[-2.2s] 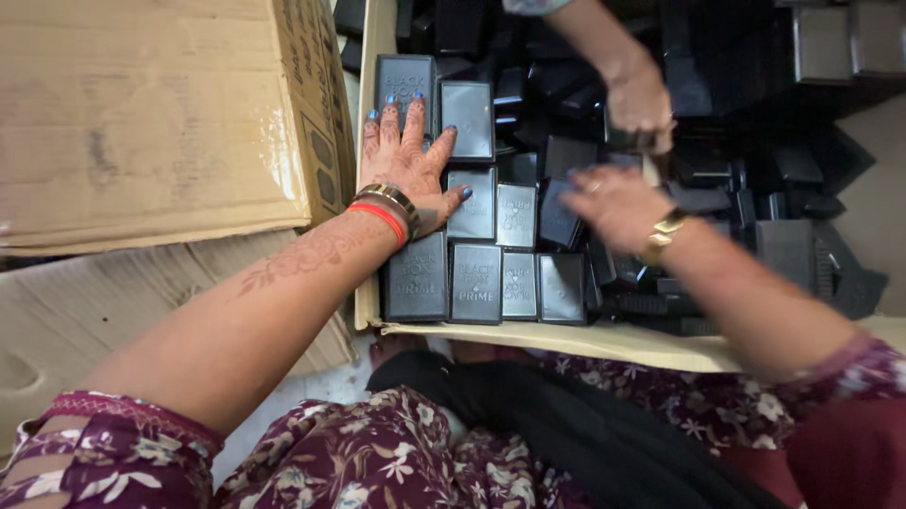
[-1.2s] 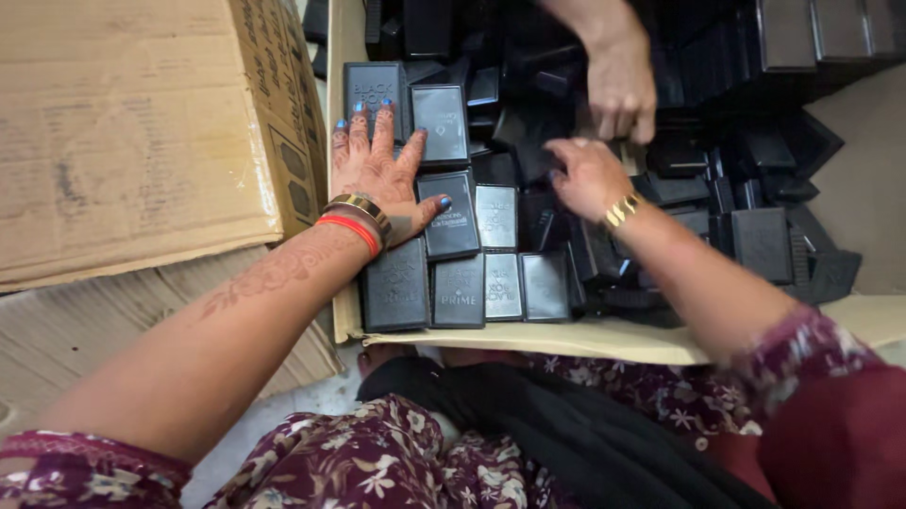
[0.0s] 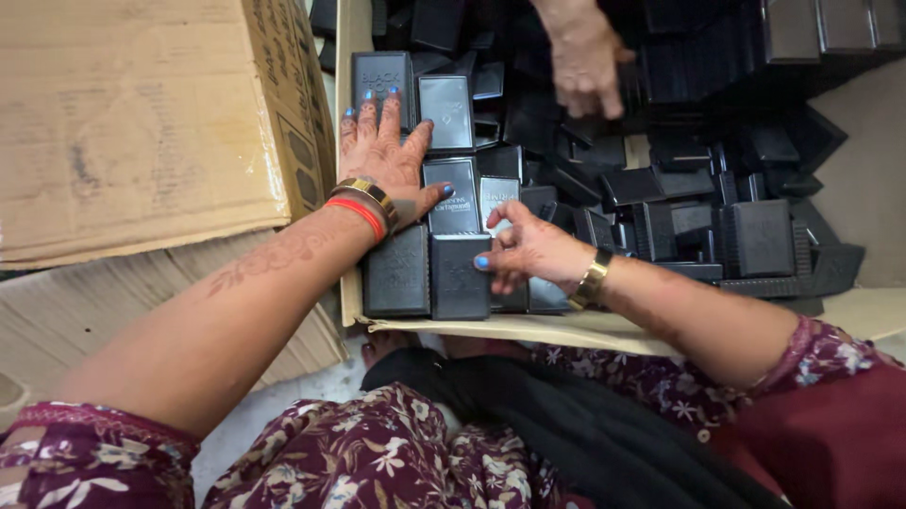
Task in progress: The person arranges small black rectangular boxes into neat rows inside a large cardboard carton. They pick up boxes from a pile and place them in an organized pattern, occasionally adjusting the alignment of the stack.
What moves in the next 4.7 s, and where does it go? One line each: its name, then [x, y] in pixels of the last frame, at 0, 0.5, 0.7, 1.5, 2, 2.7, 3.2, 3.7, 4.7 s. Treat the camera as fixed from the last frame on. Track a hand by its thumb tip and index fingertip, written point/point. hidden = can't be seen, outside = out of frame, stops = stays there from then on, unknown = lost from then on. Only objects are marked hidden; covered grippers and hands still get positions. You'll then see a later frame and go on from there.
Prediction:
small glossy black box: hidden hidden hidden hidden [541, 177] [512, 193] stops
small black box with flame logo: hidden hidden hidden hidden hidden [594, 203] [523, 266] [514, 274] [514, 274]
left hand: [448, 191]/[427, 119] [440, 178]/[417, 116] [447, 171]/[423, 105] [469, 270]/[473, 199] [486, 269]/[494, 196] [481, 273]/[483, 201] [469, 276]/[472, 206] [466, 272]/[470, 201] [465, 272]/[468, 199]
right hand: [487, 261]/[493, 236] [478, 254]/[494, 274] [475, 246]/[499, 256] [552, 224]/[551, 186] [567, 170]/[584, 150] [594, 199]/[592, 162] [532, 251]/[541, 227] [570, 184]/[565, 155] [577, 161]/[581, 129]

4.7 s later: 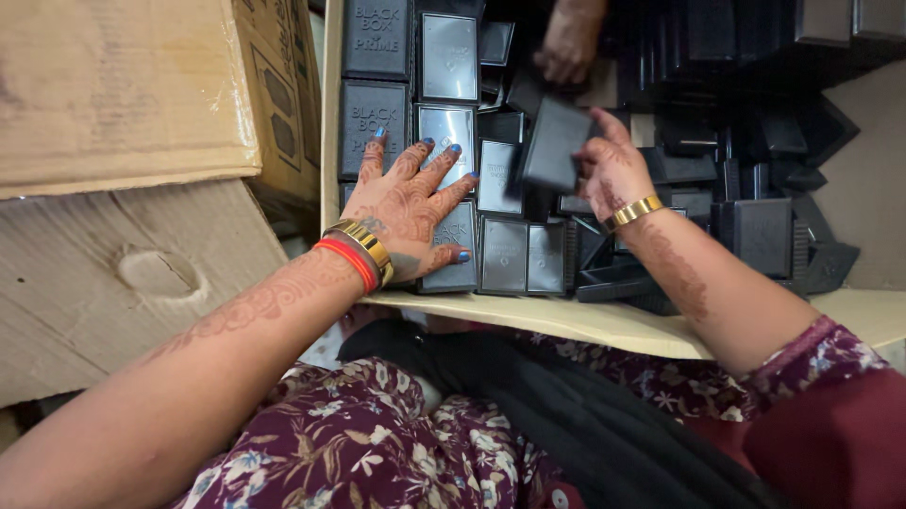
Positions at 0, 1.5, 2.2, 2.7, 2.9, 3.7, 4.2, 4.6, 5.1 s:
bunch of black boxes: hidden hidden [491, 129] [433, 142] [439, 144] [447, 125] [619, 102] hidden hidden
small black box with embossed lettering: hidden hidden hidden hidden hidden hidden hidden [627, 131] [584, 169]
left hand: [460, 256]/[469, 174] [527, 225]/[538, 141] [513, 134]/[474, 105] [441, 146]/[414, 108] [447, 149]/[422, 111] [454, 124]/[431, 97] [638, 92]/[566, 85] [565, 222]/[559, 152] [549, 222]/[501, 192]
right hand: [586, 142]/[593, 108] [674, 111]/[708, 74] [585, 152]/[593, 131] [576, 147]/[591, 124] [571, 143]/[584, 117] [553, 159]/[551, 138] [760, 32]/[649, 9] [611, 135]/[610, 127] [614, 187]/[609, 163]

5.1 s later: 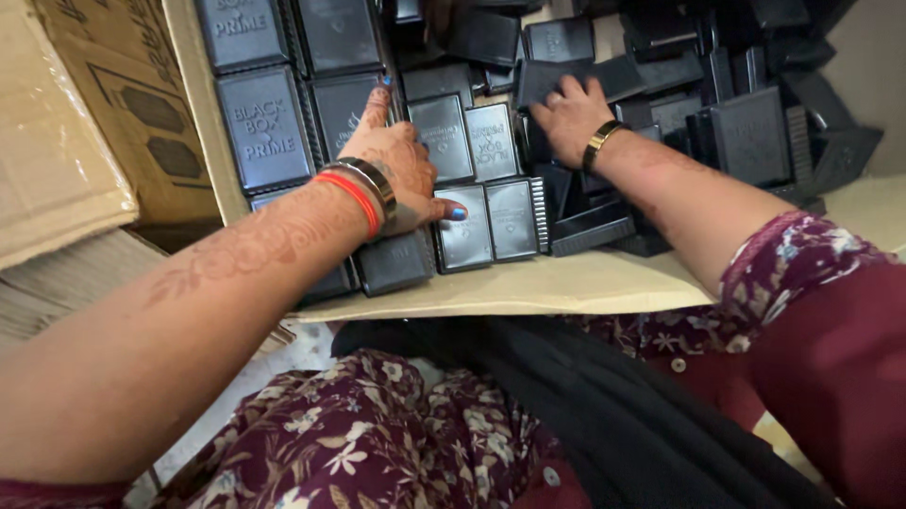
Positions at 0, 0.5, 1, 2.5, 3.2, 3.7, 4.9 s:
small glossy black box: [552, 82] [496, 135] [482, 137] [482, 137] [482, 137] [482, 137] hidden
small black box with flame logo: hidden hidden hidden [593, 164] [434, 131] [427, 149] [427, 149]
left hand: [461, 212]/[413, 183] [456, 213]/[434, 161] [455, 210]/[420, 175] [459, 287]/[449, 257] [402, 275]/[393, 195] [432, 297]/[443, 235] [411, 290]/[414, 265]
right hand: [551, 137]/[542, 111] [512, 132]/[519, 84] [536, 219]/[520, 185] [581, 189]/[571, 141] [446, 133]/[452, 82] [457, 237]/[457, 197] [562, 181]/[544, 143]

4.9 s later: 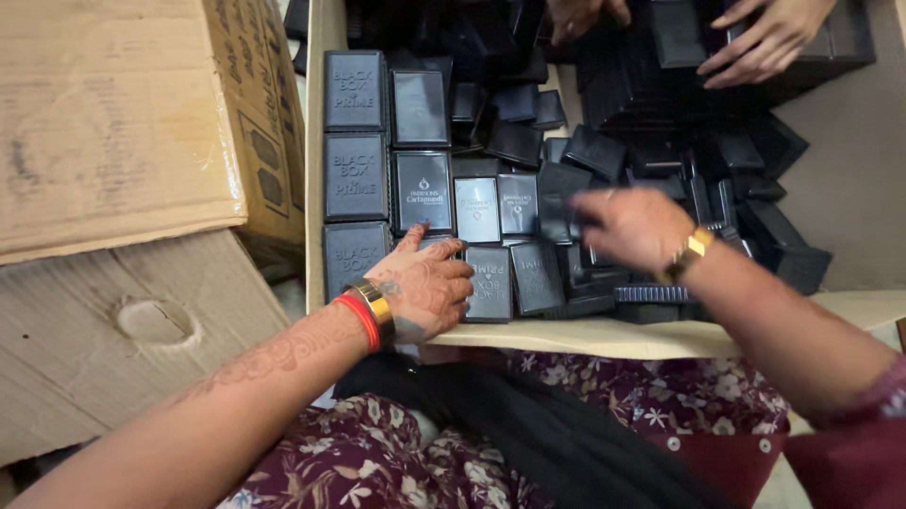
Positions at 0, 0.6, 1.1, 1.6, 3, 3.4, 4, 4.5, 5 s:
small glossy black box: hidden hidden [562, 181] [551, 174] [474, 207] stops
small black box with embossed lettering: hidden hidden hidden hidden hidden [605, 214] [527, 216] stops
left hand: [458, 312]/[461, 293] [460, 314]/[481, 280] [478, 312]/[481, 282] [467, 306]/[472, 260] [450, 317]/[454, 259] [452, 325]/[455, 260] unknown
right hand: [591, 243]/[577, 213] [546, 305]/[547, 247] [561, 209]/[576, 197] [563, 170]/[567, 135] [523, 170]/[531, 137] [602, 235]/[608, 197] [513, 198]/[509, 181] [541, 163]/[540, 147] [585, 246]/[578, 239]

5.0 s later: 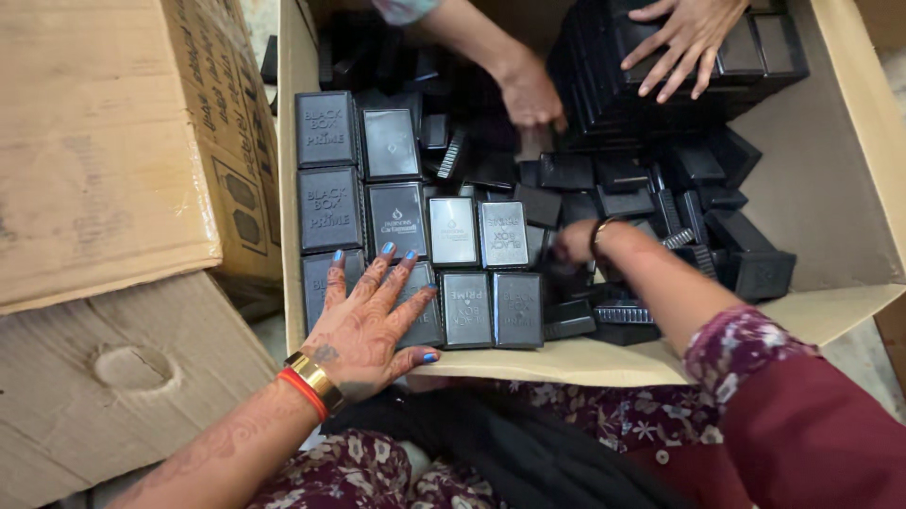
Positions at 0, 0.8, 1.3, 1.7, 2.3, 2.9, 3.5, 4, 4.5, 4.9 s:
small black box with embossed lettering: hidden hidden hidden hidden hidden hidden hidden [521, 167] [444, 226] [444, 226]
left hand: [433, 353]/[430, 283] [437, 339]/[436, 284] [441, 350]/[451, 303] [435, 347]/[440, 301] [428, 354]/[437, 306] [464, 384]/[474, 313] [465, 395]/[474, 325] [454, 371]/[448, 300] [438, 357]/[428, 292] [447, 359]/[433, 296]
right hand: [563, 258]/[556, 252] [483, 265]/[482, 250] [580, 244]/[567, 226] [556, 235]/[548, 227] [612, 186]/[616, 143] [533, 287]/[537, 233] [567, 309]/[571, 307] [539, 173]/[548, 141] [546, 204]/[552, 192] [559, 199]/[588, 176]

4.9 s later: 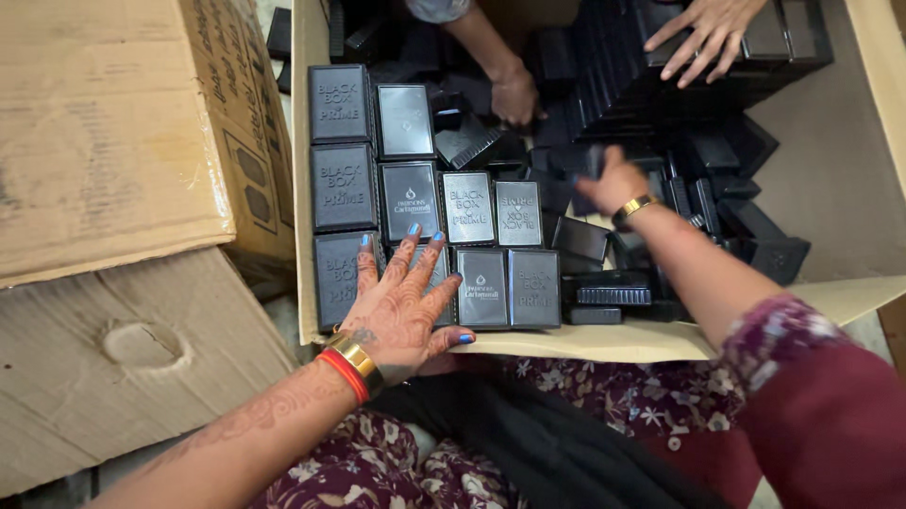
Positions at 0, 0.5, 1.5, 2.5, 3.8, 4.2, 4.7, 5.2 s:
small black box with embossed lettering: [575, 170] [523, 199] [523, 199] [523, 199] [523, 199] [523, 199] [523, 199] hidden
stack of black boxes: hidden hidden hidden [448, 272] [458, 265] [434, 257] [437, 257] [497, 247]
black rectangular box: hidden hidden hidden hidden hidden [566, 256] [561, 240] [570, 230]
left hand: [471, 337]/[455, 274] [468, 334]/[453, 274] [453, 335]/[444, 275] [446, 250]/[440, 227] [445, 237]/[457, 235] [417, 235]/[431, 236] [420, 236]/[431, 227] [487, 230]/[497, 209]
right hand: [578, 181]/[609, 157] [568, 169]/[577, 201] [581, 210]/[584, 198] [621, 275]/[601, 259] [598, 286]/[586, 265] [579, 257]/[577, 257] [553, 265]/[564, 248] [594, 259]/[595, 203]

